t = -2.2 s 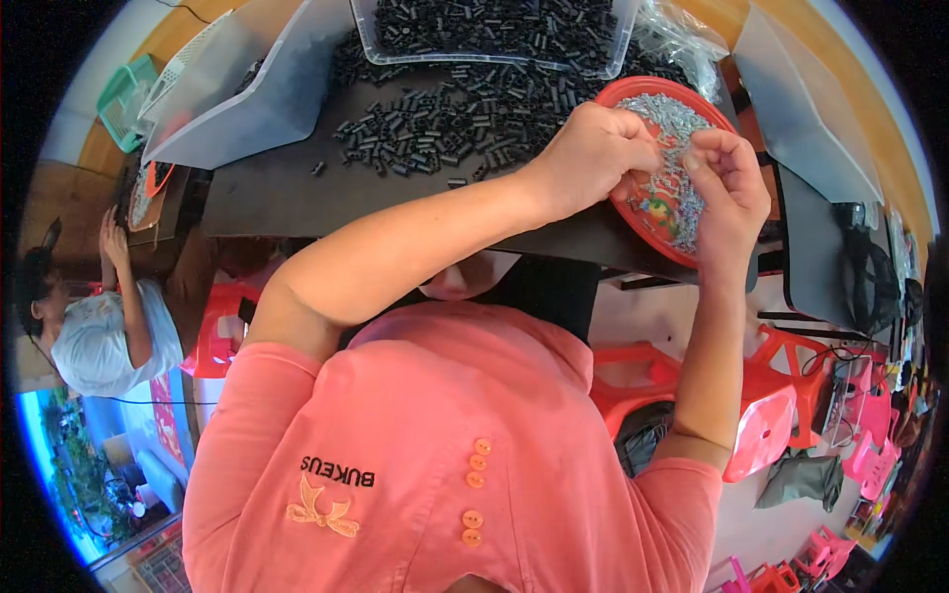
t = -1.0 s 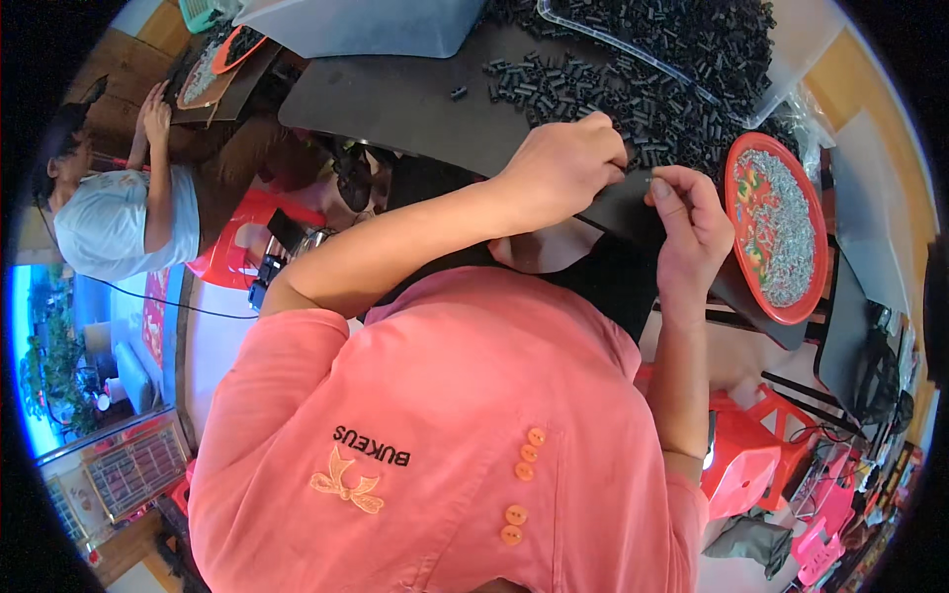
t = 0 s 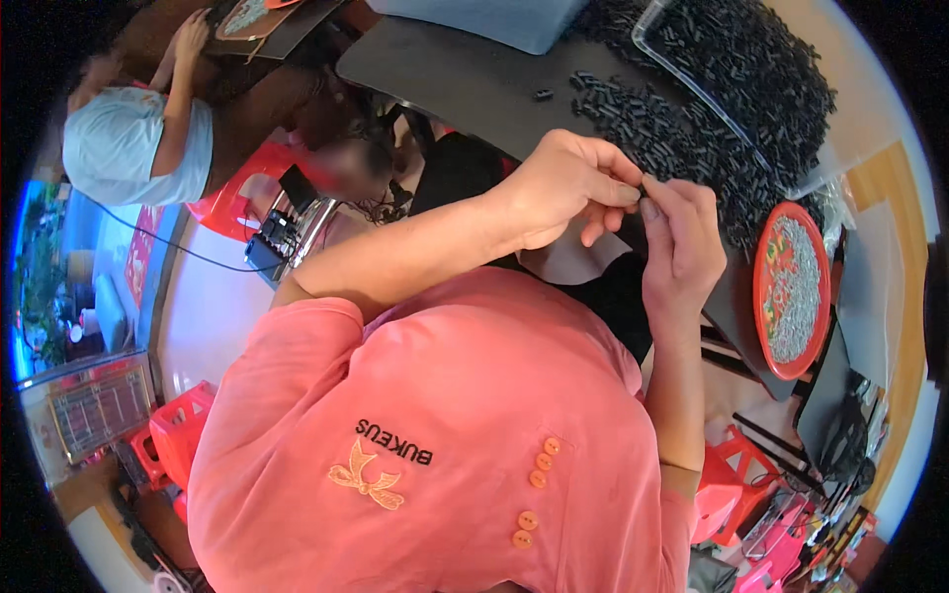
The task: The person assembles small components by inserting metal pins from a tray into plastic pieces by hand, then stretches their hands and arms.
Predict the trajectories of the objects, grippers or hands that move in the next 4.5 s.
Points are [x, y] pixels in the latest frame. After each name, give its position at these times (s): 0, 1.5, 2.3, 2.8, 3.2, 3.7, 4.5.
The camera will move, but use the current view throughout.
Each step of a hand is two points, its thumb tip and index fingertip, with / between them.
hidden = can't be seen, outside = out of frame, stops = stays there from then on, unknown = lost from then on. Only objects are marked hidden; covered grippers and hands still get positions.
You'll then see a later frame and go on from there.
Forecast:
small black plastic piece: [641, 194] [599, 146] [627, 169] [625, 172] [623, 169] stops
left hand: [634, 192]/[637, 194] [598, 151]/[607, 149] [624, 173]/[632, 175] [624, 177]/[631, 179] [618, 174]/[628, 177] [616, 177]/[627, 177] [612, 176]/[621, 174]
right hand: [651, 205]/[648, 182] [662, 120]/[653, 103] [669, 109]/[660, 93] [664, 117]/[657, 103] [669, 124]/[660, 106] [693, 110]/[685, 93] [706, 111]/[706, 99]

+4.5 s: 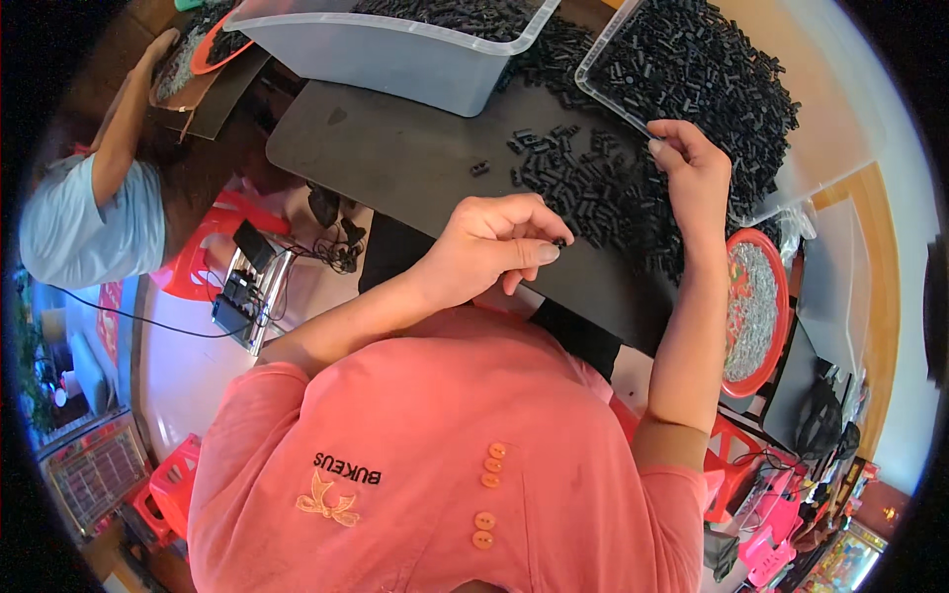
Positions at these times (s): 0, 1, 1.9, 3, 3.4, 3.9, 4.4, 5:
small black plastic piece: [559, 243] [558, 235] [577, 202] [573, 205] [580, 199] [583, 210] hidden hidden
left hand: [554, 252]/[563, 247] [553, 242]/[561, 235] [573, 211]/[578, 204] [568, 210]/[571, 200] [577, 199]/[580, 195] [578, 214]/[579, 216] [561, 231]/[560, 241] [488, 3]/outside
right hand: [655, 145]/[654, 130] [630, 165]/[623, 160] [602, 197]/[592, 175] [589, 212]/[589, 176] [574, 216]/[594, 184] [574, 219]/[596, 198] [553, 242]/[566, 228] [747, 263]/[683, 213]

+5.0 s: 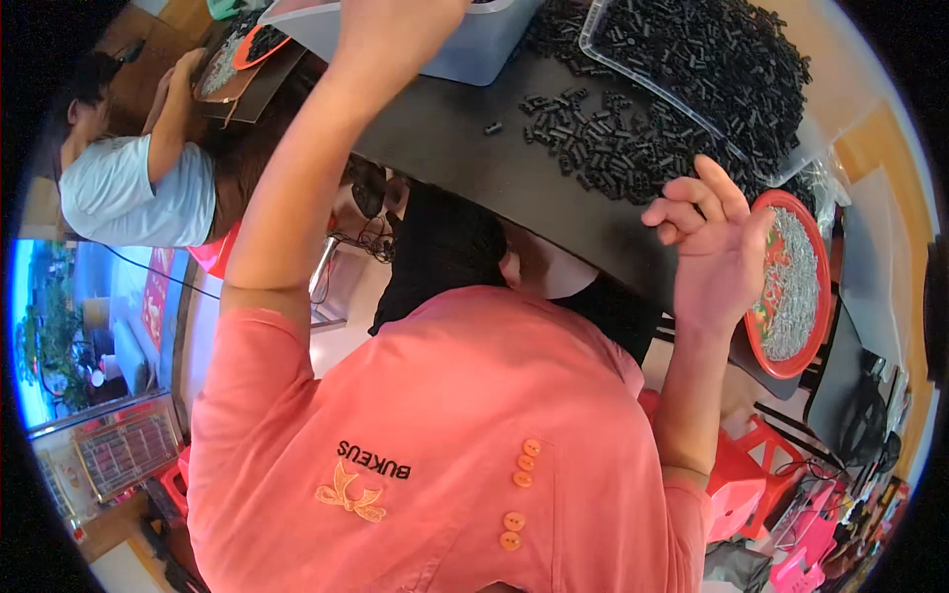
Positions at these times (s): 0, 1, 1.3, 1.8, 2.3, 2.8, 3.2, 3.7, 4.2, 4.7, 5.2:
small black plastic piece: [492, 127] [492, 127] [492, 127] [492, 127] [492, 127] [492, 127] [492, 127] [492, 127] [492, 127] [525, 137] [558, 147]
small silver metal pin: hidden hidden hidden hidden hidden hidden hidden [673, 240] [610, 188] [605, 188] [595, 173]
left hand: outside [591, 205]/[597, 201] [590, 202]/[597, 202] [585, 205]/[595, 201] [589, 216]/[594, 210] [609, 223]/[613, 220] [659, 268]/[665, 262] [665, 233]/[657, 250] [597, 185]/[601, 196] [509, 125]/[505, 108] [556, 154]/[554, 149]
right hand: [770, 207]/[697, 162] [698, 235]/[675, 214] [666, 241]/[661, 220] [749, 270]/[757, 259] [760, 244]/[760, 235] [760, 246]/[762, 236] [780, 243]/[785, 237] [672, 248]/[678, 241] [613, 200]/[616, 189] [613, 196]/[620, 191] [603, 175]/[608, 167]

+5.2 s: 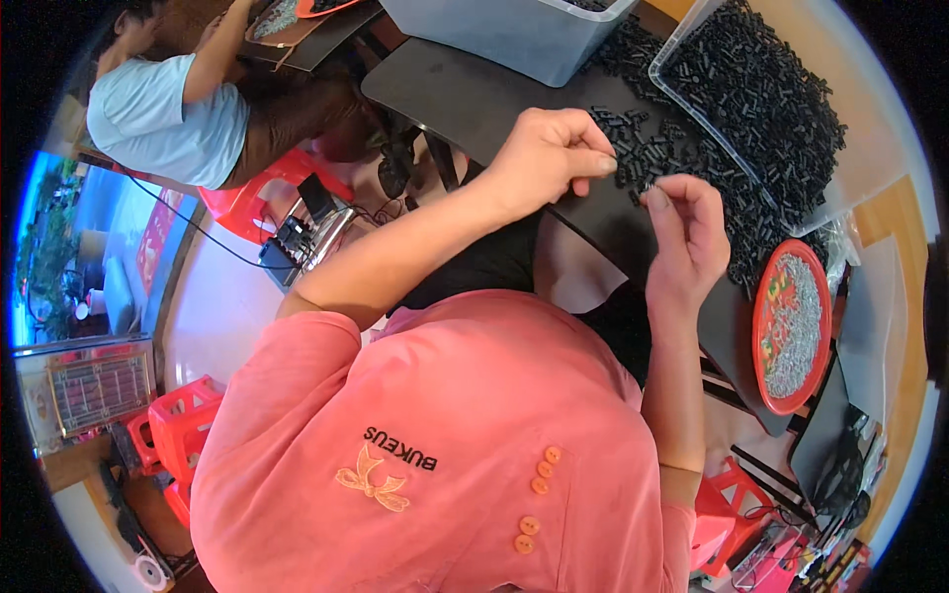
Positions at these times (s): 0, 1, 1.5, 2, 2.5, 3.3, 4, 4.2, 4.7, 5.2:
small black plastic piece: [614, 159] [644, 186] [634, 198] [618, 195] [593, 145] stops
left hand: [612, 164]/[610, 160] [641, 193]/[641, 180] [631, 207]/[634, 193] [612, 197]/[615, 190] [591, 155]/[600, 144] stops
right hand: [655, 192]/[661, 186] [662, 197]/[666, 193] [647, 207]/[655, 193] [616, 221]/[621, 193] [686, 137]/[680, 122] [683, 147]/[679, 130] [669, 156]/[667, 141] [684, 149]/[684, 144] [672, 224]/[675, 213] [659, 231]/[659, 218]

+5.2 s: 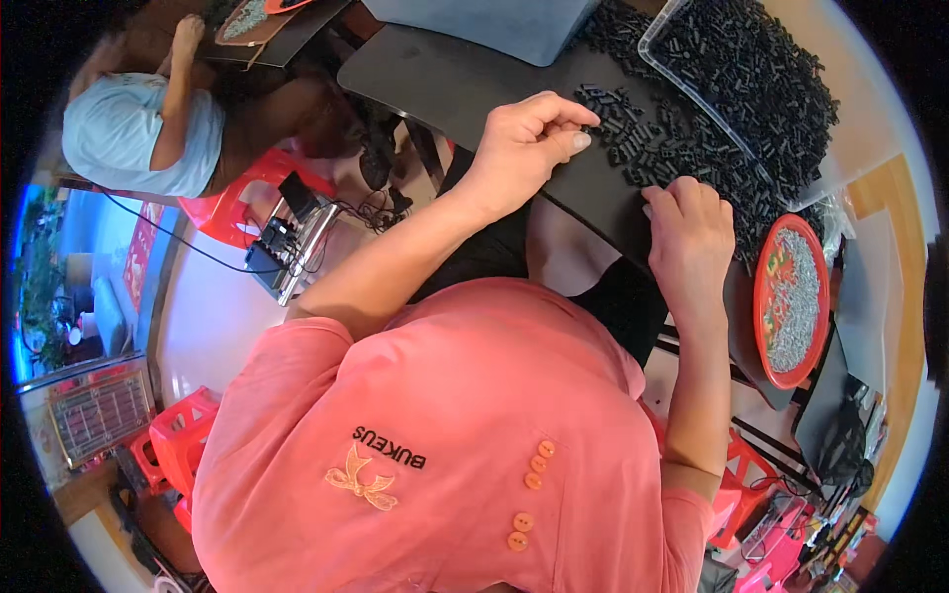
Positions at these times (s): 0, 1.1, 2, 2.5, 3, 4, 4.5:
small black plastic piece: [586, 130] [584, 128] [628, 164] [627, 169] [625, 165] [624, 154] [637, 165]
left hand: [586, 138]/[599, 124] [582, 138]/[594, 125] [621, 169]/[627, 159] [618, 178]/[617, 166] [613, 175]/[618, 163] [618, 158]/[619, 153] [632, 168]/[632, 170]
right hand: [656, 210]/[657, 197] [629, 254]/[637, 227] [646, 168]/[645, 142] [649, 171]/[628, 141] [646, 175]/[634, 135] [615, 182]/[643, 145] [630, 172]/[653, 152]

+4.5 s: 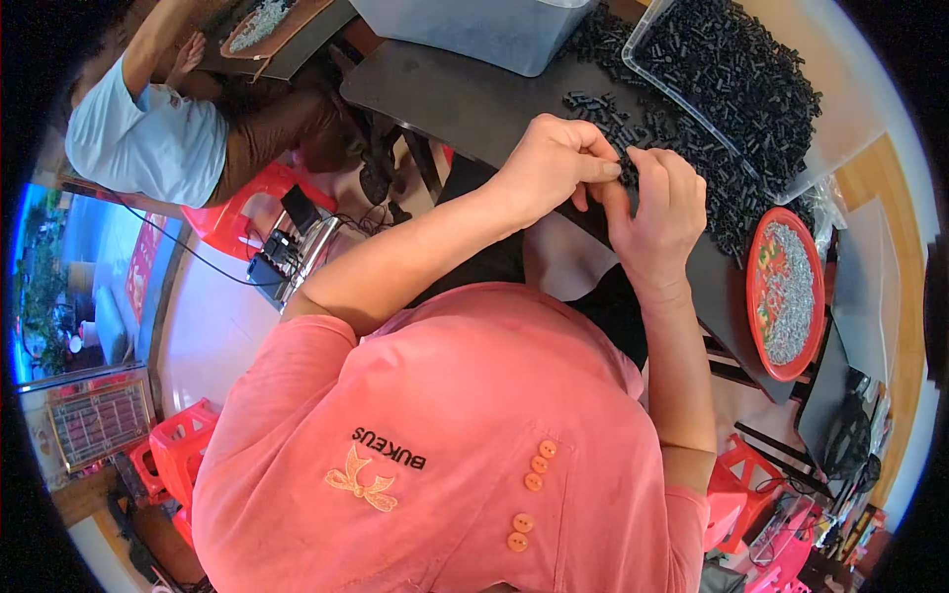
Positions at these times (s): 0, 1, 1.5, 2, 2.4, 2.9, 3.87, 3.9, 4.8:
left hand: [618, 168]/[619, 171] outside [569, 147]/[569, 140] [597, 179]/[603, 176] [633, 240]/[648, 235] [619, 337]/[627, 320] [663, 323]/[665, 309] [662, 321]/[664, 307] [655, 266]/[654, 257]
right hand: [617, 172]/[637, 151] [464, 483]/[423, 412] outside [647, 543]/[611, 535] [613, 299]/[642, 294] [609, 266]/[623, 251] [603, 376]/[607, 369] [605, 379]/[610, 371] [784, 288]/[786, 278]

